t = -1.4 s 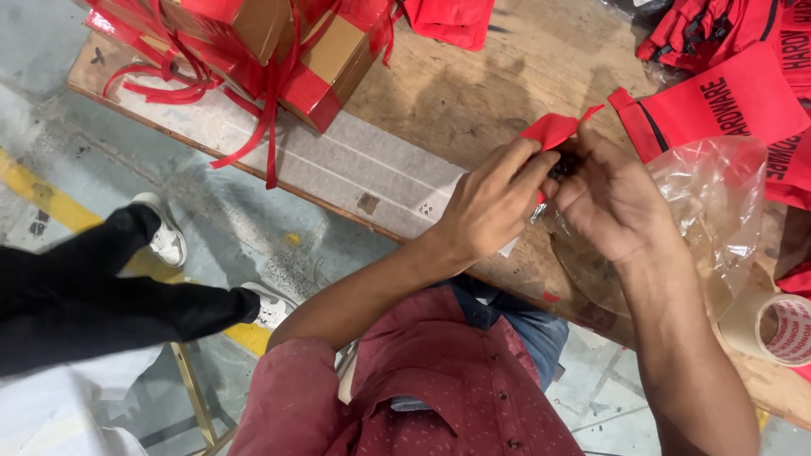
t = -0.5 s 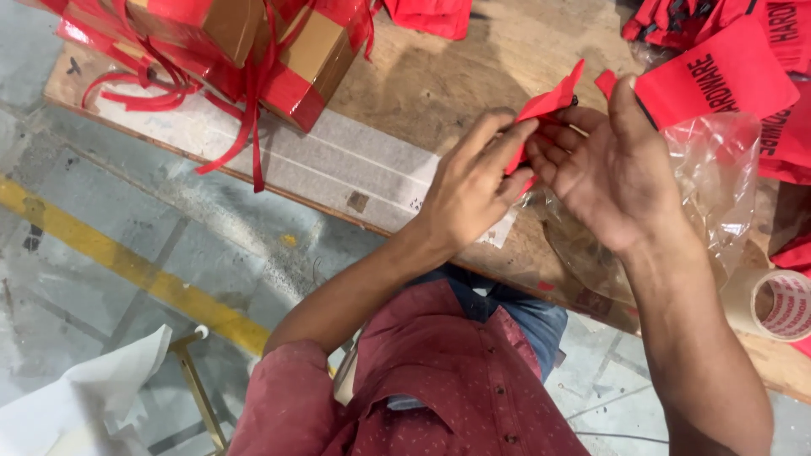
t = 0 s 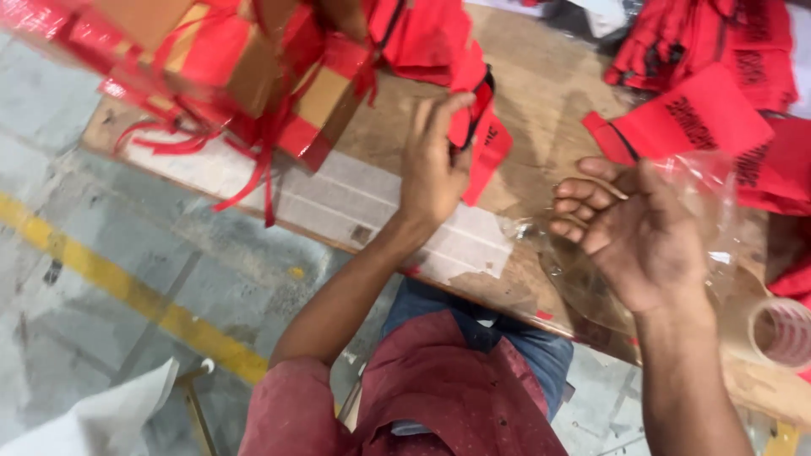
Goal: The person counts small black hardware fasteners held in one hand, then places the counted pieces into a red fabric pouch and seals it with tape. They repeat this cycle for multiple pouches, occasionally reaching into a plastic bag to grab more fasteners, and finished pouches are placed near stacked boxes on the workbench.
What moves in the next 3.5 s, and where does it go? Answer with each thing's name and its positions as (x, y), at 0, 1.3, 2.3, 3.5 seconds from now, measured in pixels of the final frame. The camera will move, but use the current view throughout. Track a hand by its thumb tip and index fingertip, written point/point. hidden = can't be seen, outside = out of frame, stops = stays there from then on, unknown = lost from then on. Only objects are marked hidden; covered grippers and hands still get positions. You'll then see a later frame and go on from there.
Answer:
red HARDWARE zip pouch: (483, 137) (413, 37) (426, 33) (426, 33)
clear plastic bag of fasteners: (659, 241) (659, 241) (654, 220) (668, 221)
left hand: (467, 145)/(467, 93) (380, 18)/outside (567, 257)/(599, 217) (545, 219)/(525, 157)
right hand: (650, 156)/(581, 167) (578, 95)/(569, 127) (650, 244)/(642, 221) (603, 241)/(603, 214)

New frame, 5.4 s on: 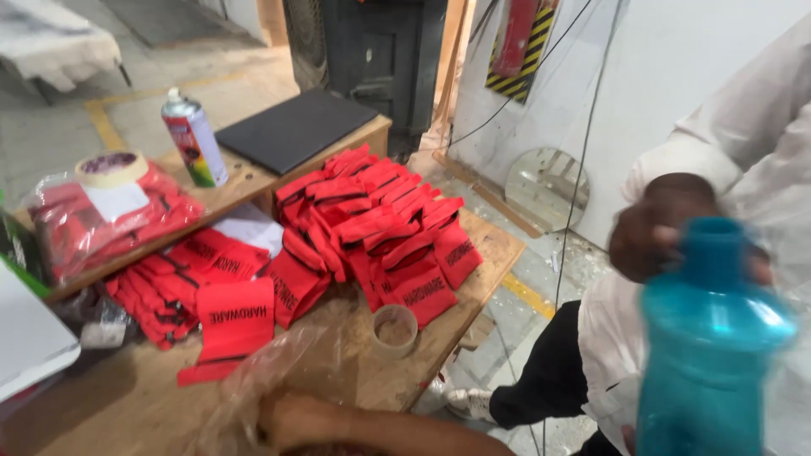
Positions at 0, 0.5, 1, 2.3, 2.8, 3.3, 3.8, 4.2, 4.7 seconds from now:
clear plastic bag of fasteners: (279, 386) (292, 410) (248, 418) (256, 410) (244, 406) (233, 381) (229, 390) (262, 387) (271, 376)
handful of small black fasteners: hidden hidden hidden outside (257, 406) (258, 398) (290, 379) hidden hidden
right hand: (251, 369)/(244, 366) (294, 396)/(282, 391) (242, 440)/(239, 434) (254, 454)/(245, 447) (259, 413)/(254, 413) (260, 388)/(253, 401) (277, 351)/(280, 381) (397, 288)/(384, 296) (632, 125)/(659, 113)

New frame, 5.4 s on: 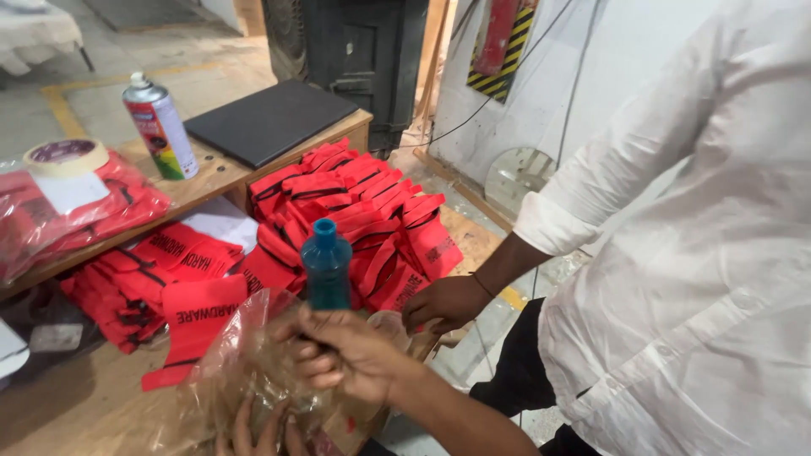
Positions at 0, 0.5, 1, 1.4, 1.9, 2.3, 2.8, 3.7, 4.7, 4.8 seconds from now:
clear plastic bag of fasteners: (253, 380) outside stops
left hand: (290, 418)/(280, 403) outside outside outside outside outside outside outside outside outside
right hand: (304, 313)/(285, 335) (221, 437)/(199, 439) outside outside outside outside (247, 435)/(232, 447) (244, 452)/outside outside outside

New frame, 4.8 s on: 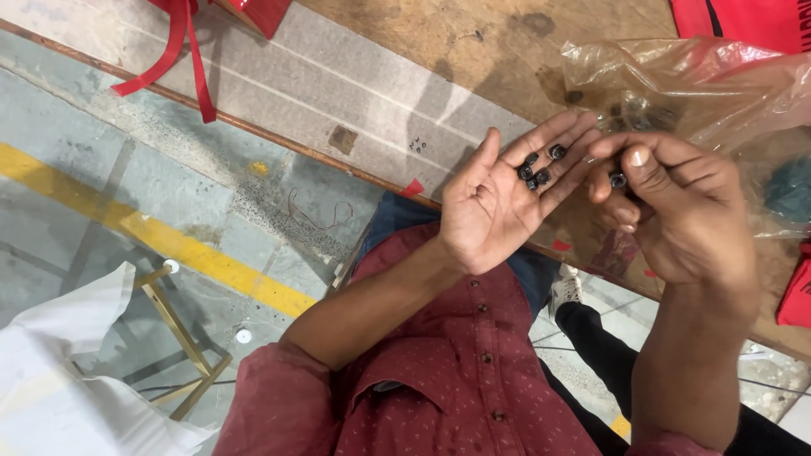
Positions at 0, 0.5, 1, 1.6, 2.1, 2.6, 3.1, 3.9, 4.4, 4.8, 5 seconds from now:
left hand: (492, 128)/(575, 114) (492, 129)/(569, 124) (490, 126)/(573, 112) (493, 126)/(571, 111) (494, 125)/(574, 110) (496, 126)/(573, 112) (500, 132)/(568, 118) (498, 130)/(563, 135) (498, 125)/(569, 110) stops
right hand: (641, 154)/(608, 152) (595, 164)/(571, 131) (650, 155)/(613, 143) (690, 147)/(639, 179) (669, 158)/(627, 179) (609, 154)/(591, 161) (614, 144)/(580, 130) (609, 156)/(593, 124) (655, 176)/(636, 141) (767, 139)/(758, 126) (721, 130)/(704, 107)

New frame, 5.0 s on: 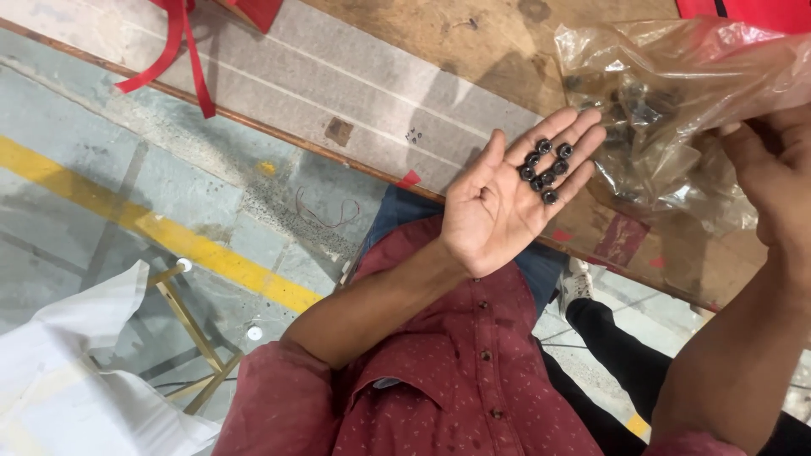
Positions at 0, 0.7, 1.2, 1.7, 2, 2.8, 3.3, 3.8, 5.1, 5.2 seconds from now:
red HARDWARE zip pouch: (745, 11) (745, 11) (745, 11) (745, 11) outside (707, 17) (589, 29) (550, 12) (571, 65) (566, 71)
clear plastic bag of fasteners: (684, 111) (727, 130) stops
handful of small black fasteners: (545, 168) (550, 171) (568, 161) (572, 186) (574, 200) hidden hidden hidden hidden hidden
left hand: (498, 128)/(573, 109) (502, 131)/(581, 111) (546, 144)/(597, 137) (755, 95)/(789, 70) outside outside (528, 26)/outside outside (564, 89)/(586, 36) (542, 96)/(553, 57)
right hand: (727, 122)/(709, 99) (560, 215)/(581, 185) (630, 157)/(599, 138) (612, 162)/(581, 151) (611, 169)/(580, 165) (684, 165)/(674, 132) (629, 24)/(625, 26) (520, 78)/(558, 35) outside/(652, 11) outside/(648, 16)

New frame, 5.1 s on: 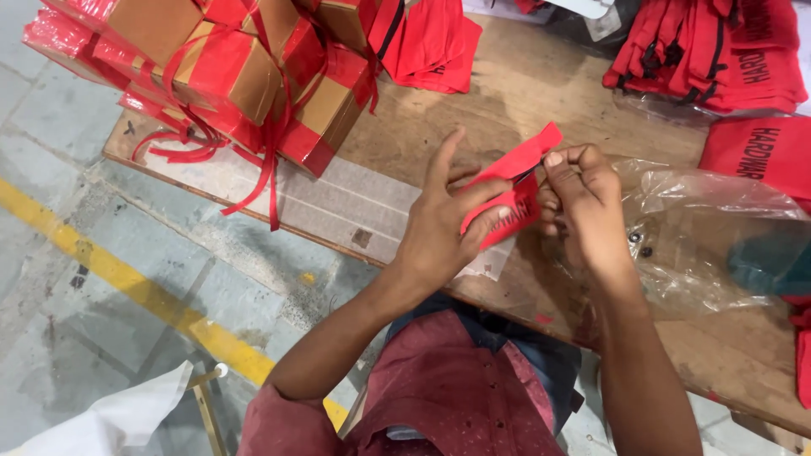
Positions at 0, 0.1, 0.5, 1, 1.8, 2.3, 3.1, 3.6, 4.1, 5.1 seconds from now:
red HARDWARE zip pouch: (509, 193) (513, 197) (506, 184) (529, 168) (517, 145) (558, 122) (442, 14) (392, 11) (442, 42) (454, 41)
clear plastic bag of fasteners: (684, 238) (684, 238) (684, 238) (684, 238) (684, 238) (684, 238) (684, 238) (684, 238) (684, 238) (670, 229)
handful of small black fasteners: hidden hidden (556, 208) (539, 200) hidden hidden hidden hidden hidden hidden
left hand: (500, 202)/(500, 177) (496, 209)/(497, 189) (485, 203)/(493, 173) (510, 215)/(522, 168) (511, 206)/(508, 142) (575, 172)/(572, 127) (398, 31)/outside (429, 87)/(446, 67) (435, 75)/(430, 47) (559, 204)/(586, 184)
right hand: (556, 154)/(556, 165) (561, 156)/(558, 168) (573, 178)/(544, 179) (554, 167)/(532, 165) (581, 126)/(524, 140) (556, 165)/(541, 168) (443, 34)/(448, 25) (395, 66)/(388, 26) (444, 134)/(438, 101) (637, 256)/(634, 218)

